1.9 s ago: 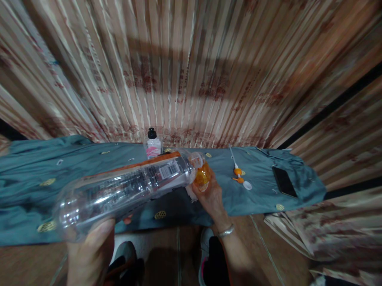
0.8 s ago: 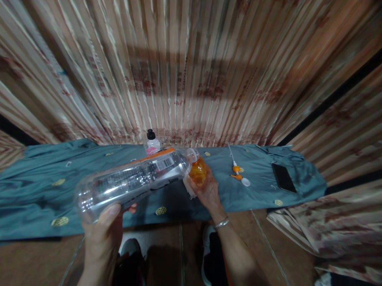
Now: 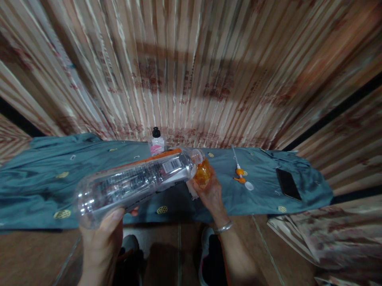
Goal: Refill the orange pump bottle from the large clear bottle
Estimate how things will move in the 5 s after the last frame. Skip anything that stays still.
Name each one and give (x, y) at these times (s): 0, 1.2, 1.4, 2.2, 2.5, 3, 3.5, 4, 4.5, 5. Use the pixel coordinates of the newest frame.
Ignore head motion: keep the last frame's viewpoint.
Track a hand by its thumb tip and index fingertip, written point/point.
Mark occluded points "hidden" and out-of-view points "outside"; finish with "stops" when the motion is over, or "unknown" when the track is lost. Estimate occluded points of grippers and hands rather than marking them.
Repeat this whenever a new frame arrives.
left hand: (128, 202)/(110, 175) (128, 202)/(104, 176) (128, 201)/(109, 178) (129, 203)/(108, 182) (128, 202)/(107, 182) (129, 201)/(109, 181) (129, 201)/(109, 182) (128, 202)/(106, 182) (130, 202)/(111, 183) (129, 203)/(110, 184)

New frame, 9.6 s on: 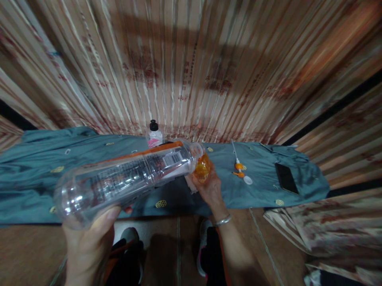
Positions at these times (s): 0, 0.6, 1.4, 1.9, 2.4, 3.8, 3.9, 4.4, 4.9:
large clear plastic bottle: (128, 178) (129, 178) (154, 174) (165, 172) (167, 172) (153, 152) (152, 153) (147, 154) (148, 162)
translucent orange bottle: (202, 167) (203, 167) (203, 164) (205, 163) (205, 163) (208, 159) stops
left hand: (126, 197)/(102, 178) (127, 195)/(103, 176) (137, 193)/(127, 171) (147, 188)/(146, 173) (142, 180)/(148, 174) (145, 172)/(150, 165) (145, 173)/(150, 166) (147, 170)/(148, 166) unknown
right hand: (194, 174)/(204, 158) (193, 173)/(204, 159) (196, 172)/(206, 157) (197, 171)/(206, 158) (197, 171)/(207, 158) (199, 169)/(210, 159) stops

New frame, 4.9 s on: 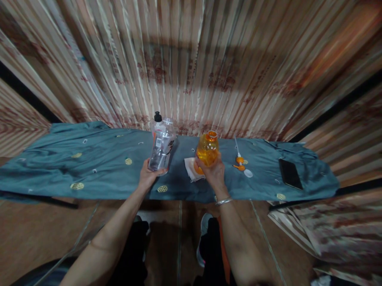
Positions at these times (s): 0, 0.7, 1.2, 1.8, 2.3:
large clear plastic bottle: (151, 148) (151, 157) stops
translucent orange bottle: (208, 149) (208, 148) (204, 147) (205, 149) (198, 151)
right hand: (199, 158)/(210, 151) (198, 158)/(209, 150) (197, 157)/(207, 148) (203, 159)/(209, 147) (227, 153)/(230, 149)

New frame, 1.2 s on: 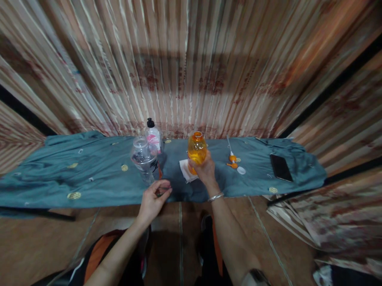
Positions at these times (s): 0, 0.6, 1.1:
left hand: (166, 187)/(163, 182) (202, 167)/(188, 147) (192, 157)/(188, 151)
right hand: (191, 158)/(201, 149) (196, 159)/(202, 148) (220, 153)/(223, 149)

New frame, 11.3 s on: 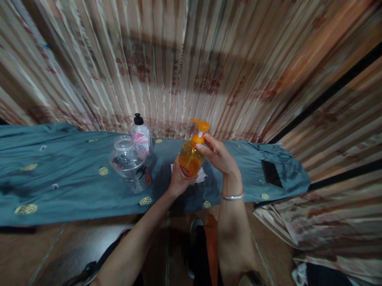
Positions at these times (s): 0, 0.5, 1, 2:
right hand: (194, 144)/(192, 143) (186, 140)/(196, 137) (193, 141)/(193, 142) (196, 147)/(193, 141)

